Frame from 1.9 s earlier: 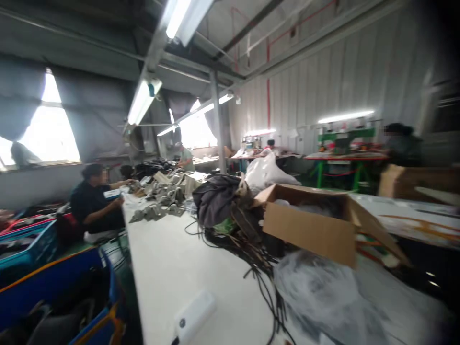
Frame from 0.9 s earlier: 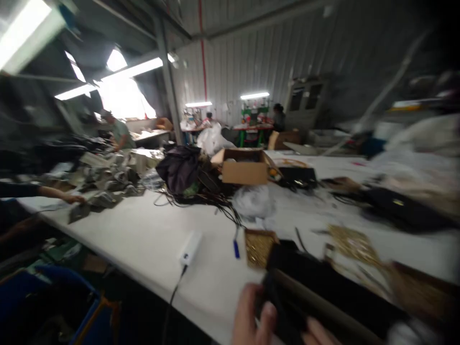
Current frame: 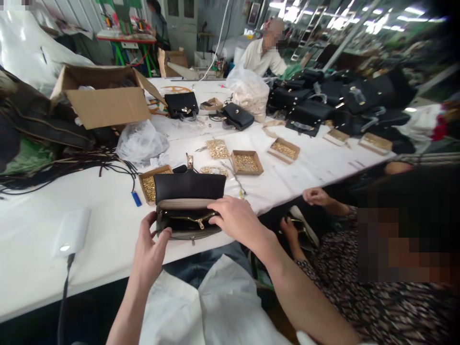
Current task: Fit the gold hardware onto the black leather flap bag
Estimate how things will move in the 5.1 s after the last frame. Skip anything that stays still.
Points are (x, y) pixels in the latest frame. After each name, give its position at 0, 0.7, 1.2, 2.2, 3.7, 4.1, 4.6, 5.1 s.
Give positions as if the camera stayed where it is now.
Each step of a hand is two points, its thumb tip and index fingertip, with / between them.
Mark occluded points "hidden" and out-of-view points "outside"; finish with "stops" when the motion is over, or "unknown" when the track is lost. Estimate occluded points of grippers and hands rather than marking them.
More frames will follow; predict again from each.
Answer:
black leather flap bag: (189, 206) (199, 210) (201, 205) (198, 218) (195, 220) (195, 218) (204, 228) (209, 244)
left hand: (167, 225)/(157, 212) (169, 220)/(173, 213) (173, 219)/(172, 211) (169, 239)/(166, 218) (167, 241)/(165, 222) (167, 240)/(165, 222) (169, 245)/(170, 235) (164, 254)/(171, 258)
right hand: (213, 217)/(212, 213) (213, 218)/(217, 218) (183, 218)/(183, 221) (186, 225)/(180, 223) (171, 241)/(166, 235) (175, 245)/(175, 243) (180, 252)/(176, 252) (175, 260)/(171, 259)

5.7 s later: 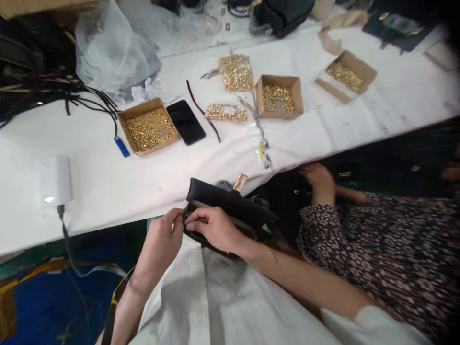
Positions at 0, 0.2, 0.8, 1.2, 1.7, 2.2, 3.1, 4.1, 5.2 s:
black leather flap bag: (224, 215) (223, 219) (222, 219) (222, 218) (224, 221) (223, 220) (220, 242) (213, 238) (202, 243)
left hand: (182, 218)/(190, 217) (184, 219)/(190, 218) (181, 222)/(186, 218) (181, 221)/(184, 219) (183, 225)/(187, 220) (182, 229)/(189, 222) (178, 231)/(180, 227) (180, 252)/(185, 237) (181, 256)/(175, 237)

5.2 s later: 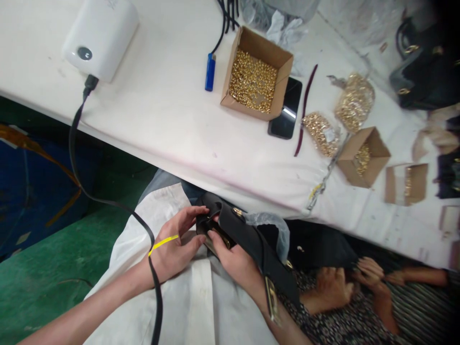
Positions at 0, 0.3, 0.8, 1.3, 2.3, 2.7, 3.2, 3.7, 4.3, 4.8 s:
black leather flap bag: (241, 241) (250, 242) (266, 246) (269, 252) (272, 255) (271, 249) (268, 259) (281, 241) (272, 218) (270, 218)
left hand: (203, 236)/(206, 212) (211, 240)/(215, 213) (223, 249)/(227, 215) (240, 245)/(239, 216) (257, 245)/(255, 233) (261, 236)/(255, 228) (256, 226)/(249, 206) (263, 261)/(262, 212) (242, 223)/(244, 189) (239, 221)/(244, 188)

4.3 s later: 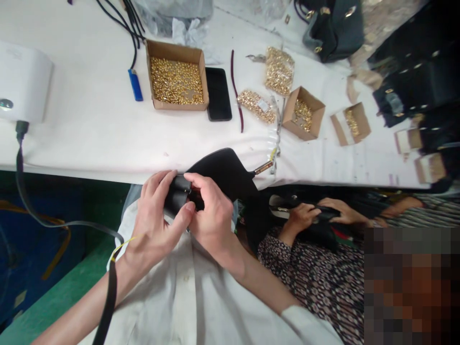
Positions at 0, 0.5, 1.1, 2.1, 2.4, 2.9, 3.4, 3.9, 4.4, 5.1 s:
black leather flap bag: (212, 190) (209, 190) (221, 200) (247, 222) (248, 231) (238, 210) (262, 175) (268, 155) (271, 160) (272, 163)
left hand: (190, 203)/(184, 174) (187, 202)/(184, 173) (192, 210)/(191, 175) (216, 243)/(208, 186) (214, 245)/(210, 192) (209, 210)/(205, 190) (221, 161)/(225, 144) (223, 149)/(223, 145) (223, 157)/(220, 145) (212, 152)/(219, 146)
right hand: (194, 199)/(186, 179) (192, 201)/(190, 189) (197, 212)/(189, 203) (214, 221)/(204, 214) (214, 224)/(212, 211) (212, 208)/(206, 199) (222, 159)/(210, 142) (226, 150)/(220, 116) (227, 151)/(220, 125) (228, 154)/(218, 133)

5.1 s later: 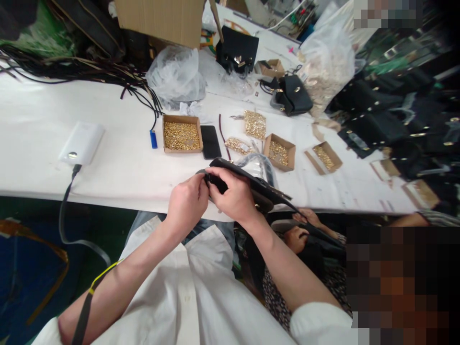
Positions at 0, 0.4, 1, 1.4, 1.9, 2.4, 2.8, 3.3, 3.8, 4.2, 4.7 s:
black leather flap bag: (243, 190) (246, 186) (250, 185) (248, 185) (250, 184) (248, 183) (248, 183) (246, 183) (243, 182) stops
left hand: (202, 183)/(209, 178) (206, 175)/(208, 174) (209, 171)/(214, 173) (213, 166)/(216, 171) (213, 167)/(215, 172) (211, 167)/(215, 169) (212, 168)/(215, 168) (211, 168)/(215, 168) (212, 168)/(216, 167) (212, 168)/(215, 167) (209, 170)/(215, 164)
right hand: (213, 184)/(205, 171) (216, 178)/(208, 165) (221, 174)/(212, 161) (222, 173)/(218, 160) (222, 173)/(216, 162) (220, 173)/(216, 162) stops

